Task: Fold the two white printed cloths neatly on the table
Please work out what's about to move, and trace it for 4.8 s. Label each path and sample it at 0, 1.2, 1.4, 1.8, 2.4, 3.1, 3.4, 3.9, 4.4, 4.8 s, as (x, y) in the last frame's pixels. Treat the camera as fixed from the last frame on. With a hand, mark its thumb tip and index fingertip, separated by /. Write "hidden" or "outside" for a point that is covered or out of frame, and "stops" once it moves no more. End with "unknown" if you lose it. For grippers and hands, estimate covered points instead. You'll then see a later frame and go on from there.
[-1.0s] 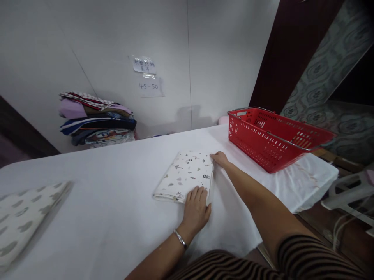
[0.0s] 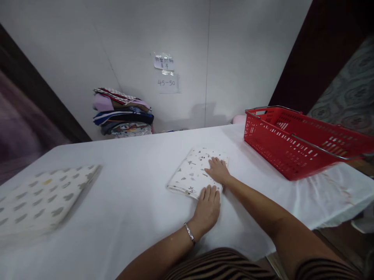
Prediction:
white cloth with small mixed prints: (199, 173) (199, 173) (203, 174) (198, 174) (191, 183) (188, 173) (180, 136) (192, 190) stops
left hand: (218, 204)/(219, 192) (217, 206)/(214, 187) (183, 180)/(178, 172) (173, 173)/(169, 167) (163, 171)/(161, 169) (159, 163)/(159, 152) (145, 151)/(143, 132) (154, 231)/(167, 218) (177, 202)/(175, 189) (181, 201)/(175, 189)
right hand: (206, 168)/(208, 160) (212, 159)/(215, 155) (218, 155)/(220, 153) (218, 165)/(222, 164) (206, 164)/(201, 154) (208, 153)/(204, 150) (217, 141)/(211, 137) (229, 201)/(217, 198) (214, 195)/(206, 183) (204, 203)/(198, 188)

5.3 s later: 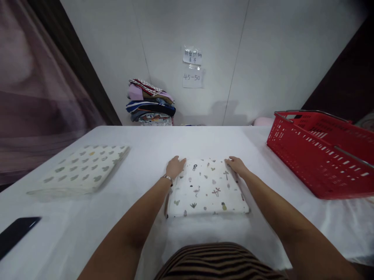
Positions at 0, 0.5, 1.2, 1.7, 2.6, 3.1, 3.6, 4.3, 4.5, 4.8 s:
white cloth with small mixed prints: (207, 185) (207, 186) (206, 186) (206, 186) (203, 158) (203, 168) stops
left hand: (185, 159)/(180, 159) (183, 160)/(181, 162) (185, 163)/(177, 168) (187, 166)/(179, 168) (176, 173)/(181, 165) (185, 187)/(185, 177) (195, 183)/(194, 180) (195, 180)/(196, 183) stops
right hand: (226, 160)/(228, 157) (224, 160)/(225, 158) (224, 163)/(227, 162) (224, 163)/(226, 161) (234, 166)/(231, 158) (236, 180)/(229, 175) (224, 180)/(220, 176) (226, 178)/(223, 180) stops

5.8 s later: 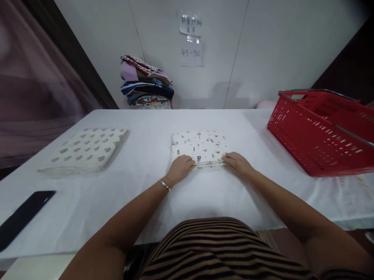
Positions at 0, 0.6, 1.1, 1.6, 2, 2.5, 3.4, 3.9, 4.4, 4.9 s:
left hand: (194, 165)/(194, 165) (189, 168)/(190, 169) (175, 163)/(173, 163) (172, 166)/(171, 169) (179, 170)/(175, 172) (178, 170)/(176, 172) (174, 169)/(173, 173) (175, 165)/(173, 171) unknown
right hand: (226, 162)/(221, 160) (206, 171)/(199, 162) (198, 171)/(192, 161) (183, 165)/(180, 164) (177, 164)/(176, 167) (177, 164)/(177, 166) (179, 167)/(178, 170) (229, 150)/(226, 150) (228, 153)/(235, 157) (229, 156)/(235, 159)

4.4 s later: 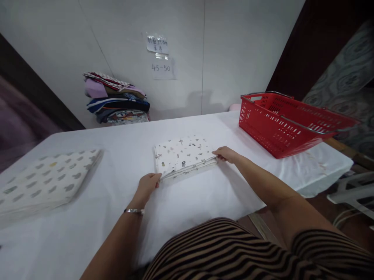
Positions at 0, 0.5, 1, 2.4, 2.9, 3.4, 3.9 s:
right hand: (211, 154)/(217, 155) (212, 156)/(218, 158) (195, 165)/(192, 165) (207, 165)/(201, 161) (199, 170)/(191, 162) (189, 175)/(182, 165) (193, 150)/(194, 144)

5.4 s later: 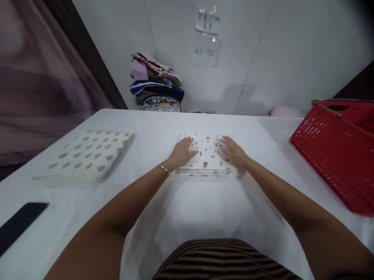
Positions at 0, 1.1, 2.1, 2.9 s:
white cloth with small mixed prints: (208, 154) (208, 154) (211, 158) (218, 166)
left hand: (195, 151)/(192, 140) (192, 175)/(198, 169) (184, 166)/(181, 167) (196, 179)/(181, 169)
right hand: (223, 150)/(221, 142) (218, 176)/(208, 169) unknown

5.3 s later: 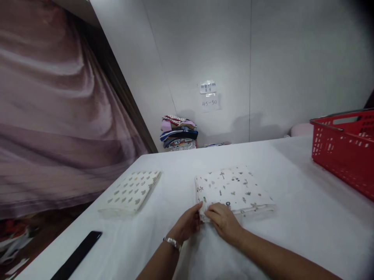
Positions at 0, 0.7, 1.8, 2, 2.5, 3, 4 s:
white cloth with small mixed prints: (231, 191) (228, 192) (226, 198) (223, 210) (222, 213) (229, 208) (228, 207)
left hand: (203, 202)/(202, 214) (209, 213)/(206, 216) (196, 213)/(192, 215) (189, 214)/(188, 212) (185, 203)/(181, 197) (196, 183)/(187, 179) (194, 193)/(194, 195)
right hand: (211, 219)/(200, 216) (250, 226)/(240, 219) (251, 205)/(257, 204) (254, 216)/(266, 224) (232, 194)/(235, 191) (240, 192)/(248, 197) (197, 193)/(198, 196)

